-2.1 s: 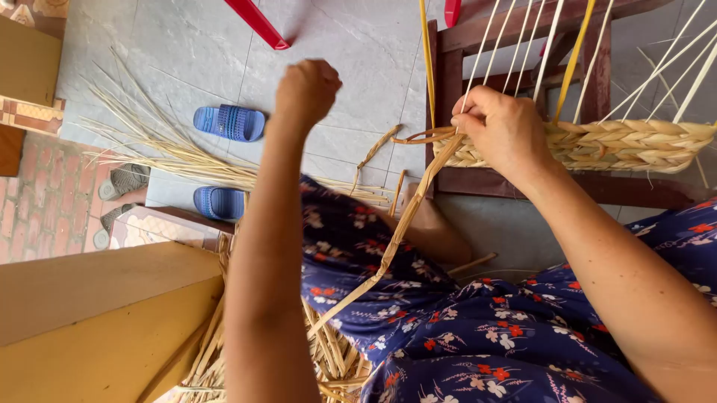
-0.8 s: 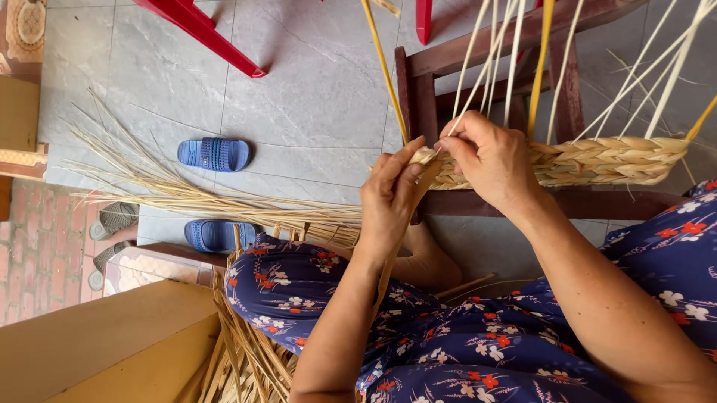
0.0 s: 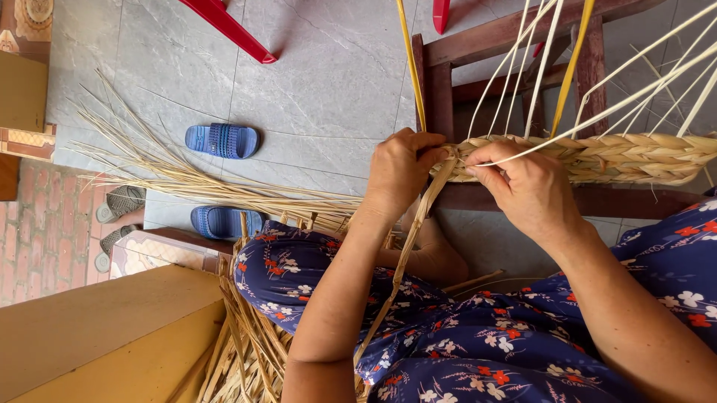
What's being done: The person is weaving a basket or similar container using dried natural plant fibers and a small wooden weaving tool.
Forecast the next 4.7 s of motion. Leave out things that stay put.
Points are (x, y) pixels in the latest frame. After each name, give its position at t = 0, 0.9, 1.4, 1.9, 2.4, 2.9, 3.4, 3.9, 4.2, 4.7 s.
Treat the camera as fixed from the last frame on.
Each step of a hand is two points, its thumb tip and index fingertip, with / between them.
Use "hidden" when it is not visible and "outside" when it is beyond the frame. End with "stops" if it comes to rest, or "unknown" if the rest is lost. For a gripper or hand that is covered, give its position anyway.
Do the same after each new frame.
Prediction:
woven fiber basket panel with frame and spokes: (577, 157) (574, 167) (572, 163) (552, 170) (553, 179) (554, 181) (553, 176) stops
long tan dried fiber strand: (401, 263) (383, 286) (372, 299) (361, 306) (388, 152) (277, 120) (368, 90) (300, 152) (305, 157) (315, 135)
long pale dried fiber strand: hidden hidden hidden hidden (386, 199) (389, 203) (400, 203) (395, 205) (372, 207) (360, 202)
left hand: (445, 153)/(440, 139) (439, 176)/(440, 149) (427, 151)/(422, 143) (414, 161)/(413, 152) (390, 141)/(388, 132) (363, 153)/(362, 121) (373, 145)/(380, 146) (326, 211)/(336, 223) (413, 193)/(395, 173) (398, 170)/(397, 165)
right hand: (471, 167)/(474, 160) outside outside unknown

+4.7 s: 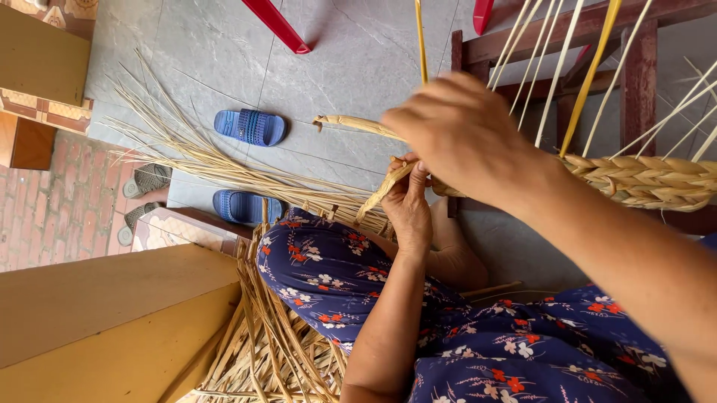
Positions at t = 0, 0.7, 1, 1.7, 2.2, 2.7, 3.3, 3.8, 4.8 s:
woven fiber basket panel with frame and spokes: (583, 177) (529, 218) (573, 169) (575, 169) (581, 167) (586, 162) (591, 159) (582, 165) (596, 152)
long tan dried fiber strand: (342, 122) (337, 162) (337, 169) (353, 198) (357, 193) (362, 192) (374, 163) (393, 219) (467, 119)
long pale dried fiber strand: (379, 194) (373, 184) (377, 187) (368, 209) (439, 130) (450, 117) (493, 101) outside (544, 287)
left hand: (421, 164)/(420, 159) (421, 157)/(426, 154) (414, 158)/(421, 150) (419, 150)/(421, 140) (435, 161)/(436, 136) (447, 148)/(452, 137) (441, 141)/(430, 137) (437, 152)/(433, 134) (458, 131)/(457, 127)
right hand: (410, 124)/(413, 120) (405, 149)/(410, 141) (386, 151)/(394, 144) (402, 161)/(407, 164) (467, 143)/(462, 114) (459, 139)/(460, 116) (493, 160)/(487, 158) (648, 258)/(639, 256) (476, 142)/(471, 138)

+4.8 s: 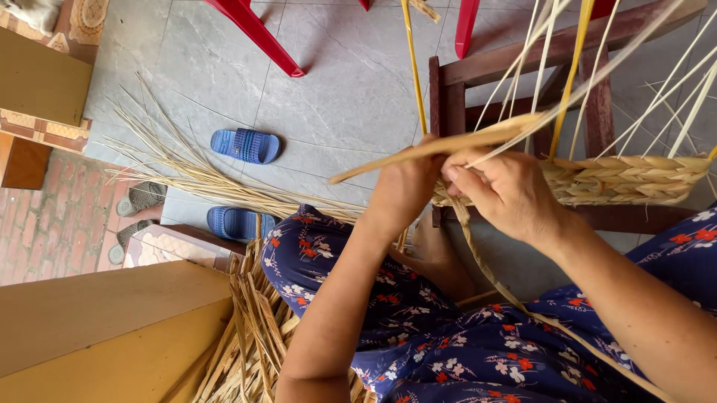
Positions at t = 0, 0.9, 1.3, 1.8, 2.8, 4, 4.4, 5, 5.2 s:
woven fiber basket panel with frame and spokes: (566, 179) (564, 174) (561, 178) (558, 176) (616, 184) (575, 183) (584, 179) (619, 189) (609, 190)
long tan dried fiber strand: (448, 146) (614, 225) (555, 197) (532, 227) (515, 241) (519, 242) (492, 205) (619, 74) (635, 175)
long pale dried fiber strand: (521, 308) (537, 308) (584, 87) (564, 167) (602, 126) (615, 163) (615, 159) (668, 177) (632, 183)
left hand: (440, 157)/(439, 153) (446, 160)/(449, 154) (466, 162)/(453, 162) (456, 151)/(454, 146) (492, 176)/(485, 162) (470, 157)/(462, 147) (477, 151)/(468, 133) (490, 171)/(477, 168) (484, 175)/(484, 167)
right hand: (455, 169)/(450, 165) (483, 204)/(493, 193) (560, 153)/(554, 138) (518, 96)/(519, 106) (504, 151)/(508, 132) unknown

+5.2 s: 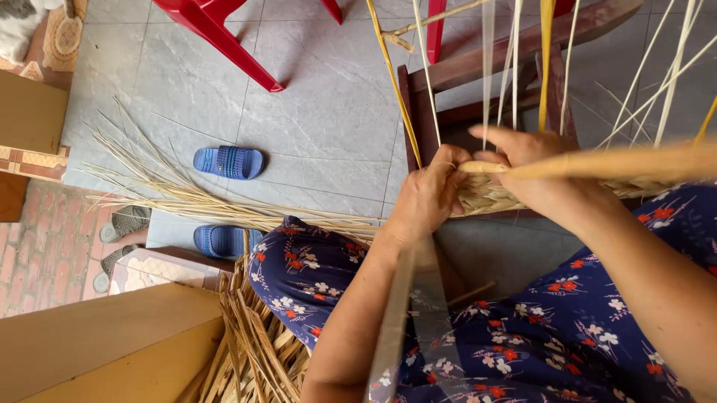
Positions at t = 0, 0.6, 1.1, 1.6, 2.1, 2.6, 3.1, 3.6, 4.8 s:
woven fiber basket panel with frame and spokes: (583, 179) (538, 194) (544, 191) (531, 178) (590, 162) (543, 182) (552, 192) (546, 192) (535, 192)
long tan dried fiber strand: (605, 163) (504, 166) (532, 176) (626, 153) (647, 158) (508, 183) (525, 188) (533, 187) (596, 233)
long pale dried fiber strand: (603, 170) (521, 190) (521, 187) (502, 191) (604, 99) (580, 94) (552, 175) (578, 179) outside
left hand: (463, 174)/(463, 166) (478, 172)/(477, 170) (458, 160)/(469, 158) (473, 161)/(467, 151) (489, 169)/(482, 162) (478, 158)/(474, 152) (508, 169)/(508, 158) (470, 156)/(472, 156) (493, 166)/(488, 160)
right hand: (487, 172)/(484, 143) (539, 174)/(535, 145) (573, 172)/(598, 172) (535, 208)/(547, 198) (519, 188)/(521, 178) (589, 114)/(564, 131) (575, 182)/(591, 166) (609, 183)/(631, 183) (546, 130)/(538, 132)

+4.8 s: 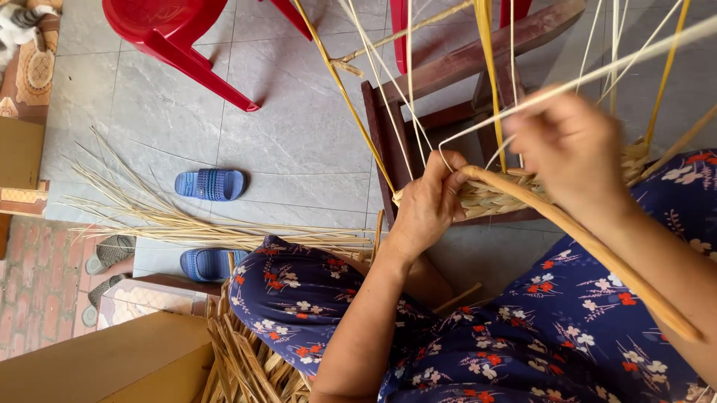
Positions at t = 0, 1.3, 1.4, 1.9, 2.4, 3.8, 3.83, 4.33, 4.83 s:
woven fiber basket panel with frame and spokes: (510, 193) (499, 182) (494, 186) (503, 183) (499, 186) (507, 191) (507, 191) (524, 194) (512, 196)
long tan dried fiber strand: (571, 229) (512, 169) (501, 171) (510, 163) (510, 169) (516, 178) (517, 178) (609, 214) (652, 248)
left hand: (466, 169)/(461, 164) (378, 144)/(388, 131) (378, 144)/(388, 131) (387, 170)/(372, 151) (320, 217)/(323, 198) (402, 174)/(411, 159) (411, 173)/(419, 159) (466, 162)/(470, 147) (477, 156)/(468, 134)
right hand: (513, 131)/(506, 133) (524, 183)/(539, 172) (524, 180)/(537, 170) (535, 175)/(552, 166) (539, 182)/(547, 174) (553, 190)/(544, 183) (553, 190)/(544, 183) outside (528, 222)/(539, 204)

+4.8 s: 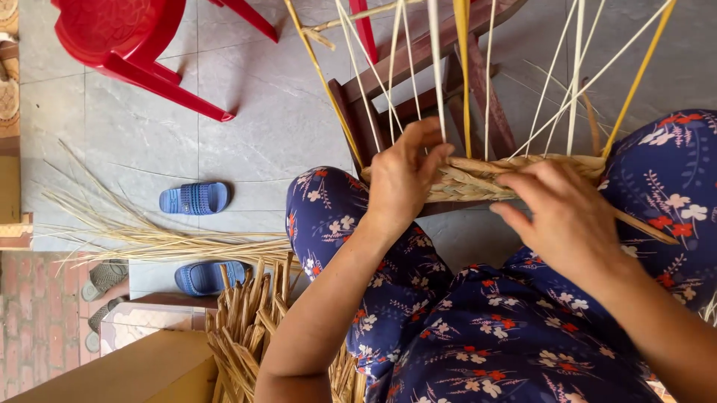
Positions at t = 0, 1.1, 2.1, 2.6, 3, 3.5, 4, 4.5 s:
long tan dried fiber strand: (616, 213) (566, 198) (497, 170) (550, 213) stops
long pale dried fiber strand: hidden hidden (485, 85) (545, 155) stops
dried fiber strand: hidden hidden hidden hidden hidden hidden (291, 264) (375, 224)
left hand: (444, 144)/(432, 124) (467, 167)/(463, 153) (467, 154)/(468, 150) (401, 160)/(398, 133) (310, 282)/(307, 285) (339, 295)/(330, 295) (310, 267)/(318, 268) (433, 168)/(432, 159)

